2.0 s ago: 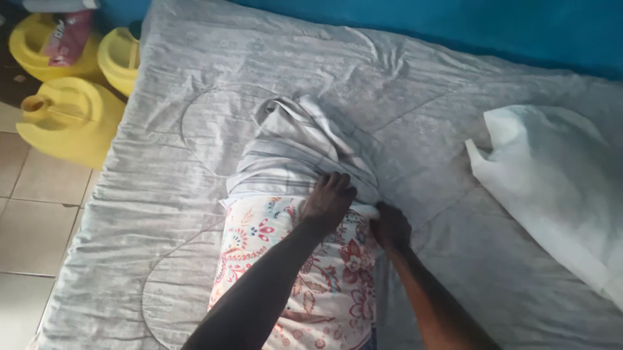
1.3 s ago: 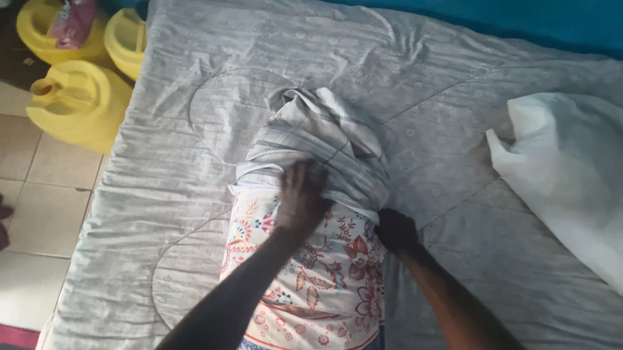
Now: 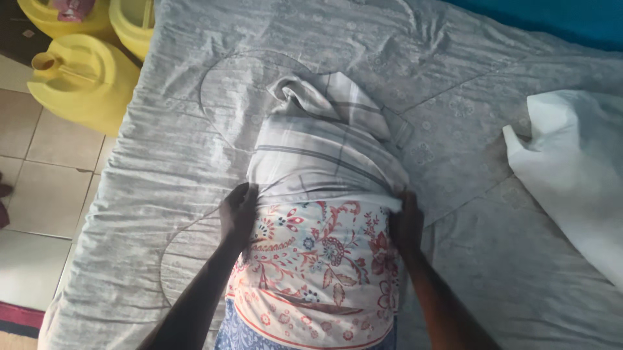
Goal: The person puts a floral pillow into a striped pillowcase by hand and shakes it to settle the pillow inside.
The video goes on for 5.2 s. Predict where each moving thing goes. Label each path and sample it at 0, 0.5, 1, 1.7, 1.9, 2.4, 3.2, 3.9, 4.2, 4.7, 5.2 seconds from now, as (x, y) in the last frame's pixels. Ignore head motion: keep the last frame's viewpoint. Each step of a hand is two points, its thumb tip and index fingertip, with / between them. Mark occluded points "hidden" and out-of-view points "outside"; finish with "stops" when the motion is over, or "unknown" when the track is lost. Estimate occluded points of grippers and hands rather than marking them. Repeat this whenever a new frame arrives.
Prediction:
floral pillow: (316, 267) (322, 268) (316, 273) (315, 288) (306, 298) (310, 296) (309, 298) (317, 311) (313, 313) (306, 317) (294, 316)
striped pillowcase: (329, 146) (337, 149) (331, 158) (332, 165) (325, 172) (336, 176) (320, 181) (316, 195) stops
left hand: (254, 187)/(256, 188) (267, 173)/(283, 181) (246, 209)/(246, 209) (369, 231)/(370, 222) (356, 240)/(362, 234) (261, 185)/(258, 170) (238, 267)/(233, 242) (234, 257)/(236, 261) (228, 263)/(232, 270) (241, 210)/(244, 212) (237, 241)/(239, 244)
right hand: (394, 209)/(399, 197) (407, 205)/(406, 194) (398, 207)/(400, 212) (382, 270)/(388, 263) (388, 253)/(394, 239) (393, 211)/(396, 204) (369, 266)/(371, 252) (371, 218)/(369, 210) (347, 225)/(345, 222) (321, 220)/(317, 213) (251, 196)/(250, 194)

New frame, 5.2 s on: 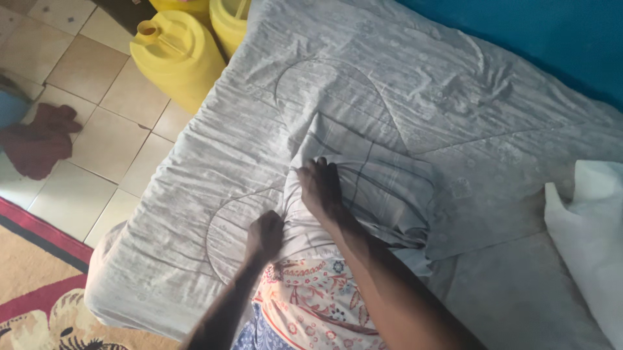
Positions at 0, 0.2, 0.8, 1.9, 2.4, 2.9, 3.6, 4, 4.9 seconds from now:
floral pillow: (316, 299) (311, 298) (336, 299) (340, 309) (345, 298) (320, 295) (359, 303) (370, 308) (353, 317)
striped pillowcase: (358, 194) (357, 199) (353, 206) (362, 225) (358, 209) (361, 207) (360, 205) (380, 215) (370, 226)
left hand: (279, 218)/(278, 221) (277, 183)/(276, 184) (276, 227)/(273, 230) (281, 241)/(278, 243) (284, 184)/(284, 191) (285, 173)/(292, 189) (408, 214)/(409, 202) (400, 228)/(412, 214) (398, 228)/(395, 226)
right hand: (304, 180)/(303, 178) (293, 207)/(294, 199) (422, 192)/(445, 187) (437, 266)/(435, 262) (419, 219)/(417, 206) (316, 209)/(316, 202) (413, 221)/(415, 218) (422, 238)/(422, 233) (408, 278)/(403, 271)

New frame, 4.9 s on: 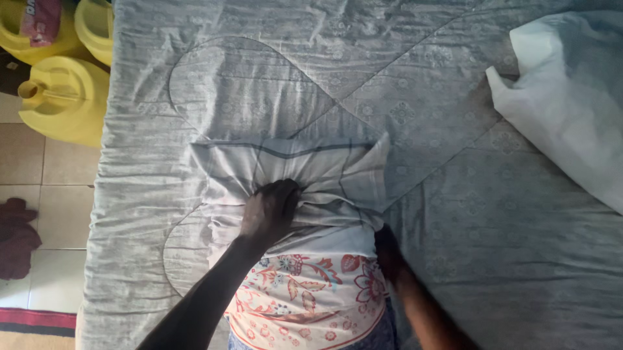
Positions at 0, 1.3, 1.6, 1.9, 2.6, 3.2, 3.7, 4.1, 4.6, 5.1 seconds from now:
floral pillow: (311, 294) (279, 313) (237, 273) (215, 9) hidden hidden hidden hidden hidden hidden
striped pillowcase: (300, 196) (268, 195) (209, 128) (217, 202) (151, 260) hidden hidden hidden hidden hidden
left hand: (296, 193)/(296, 191) (216, 294)/(197, 260) (34, 255)/(55, 180) (8, 68)/(40, 62) unknown
right hand: (373, 229)/(368, 223) (347, 286)/(347, 270) (391, 188)/(365, 192) (413, 43)/(383, 67) unknown

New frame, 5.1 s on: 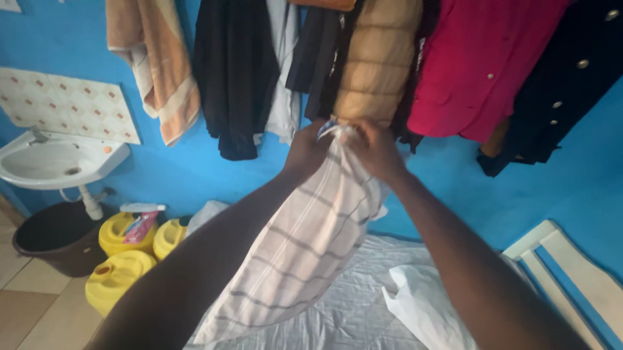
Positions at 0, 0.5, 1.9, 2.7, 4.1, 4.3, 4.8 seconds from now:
floral pillow: (327, 128) (377, 173) (361, 141) (369, 168) (272, 128) (274, 135) hidden
striped pillowcase: (297, 243) (298, 247) (284, 221) (282, 220) (291, 230) (303, 231) (313, 233)
left hand: (331, 135)/(331, 123) (314, 153)/(313, 148) (250, 96)/(273, 111) (248, 105)/(264, 120) (263, 130)/(243, 147) (264, 156)/(253, 144) (303, 117)/(293, 96)
right hand: (341, 137)/(350, 124) (329, 177)/(344, 161) (371, 186)/(369, 178) (393, 156)/(382, 150) (322, 174)/(327, 170) (333, 175)/(341, 171) (345, 180)/(356, 177)

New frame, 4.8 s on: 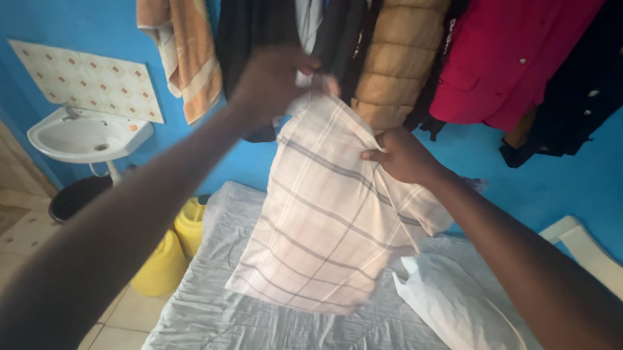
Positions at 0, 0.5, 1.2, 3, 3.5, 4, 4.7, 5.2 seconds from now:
striped pillowcase: (326, 206) (339, 187) (303, 163) (261, 161) (335, 157) (273, 176) (297, 178) (321, 269)
left hand: (321, 87)/(311, 65) (349, 82)/(349, 81) (302, 36)/(305, 47) unknown
right hand: (360, 155)/(371, 153) (390, 113)/(414, 121) (438, 163)/(444, 153) (389, 154)/(393, 151) (469, 79)/(469, 86) (361, 219)/(361, 216) (415, 129)/(417, 129) (424, 268)/(412, 251)

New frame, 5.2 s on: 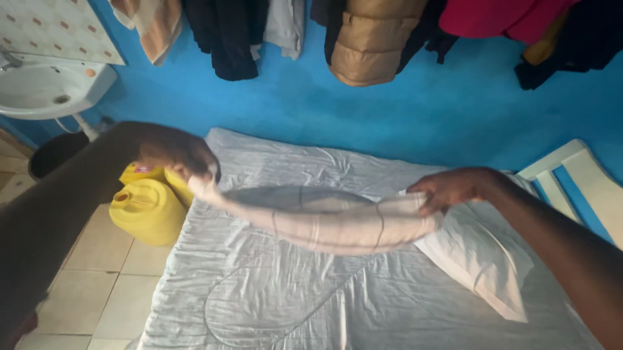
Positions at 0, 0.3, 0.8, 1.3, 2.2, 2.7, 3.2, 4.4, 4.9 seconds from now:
striped pillowcase: (316, 222) (289, 242) (266, 257) (266, 257) (266, 257) (266, 257) hidden hidden hidden
left hand: (203, 180)/(201, 182) (179, 135)/(183, 143) (200, 169)/(189, 162) (239, 233)/(231, 210) (394, 310)/(412, 285) outside outside outside outside
right hand: (424, 216)/(411, 197) (407, 176)/(402, 169) (338, 189)/(338, 174) (338, 260)/(340, 243) (421, 315)/(454, 308) outside outside outside outside

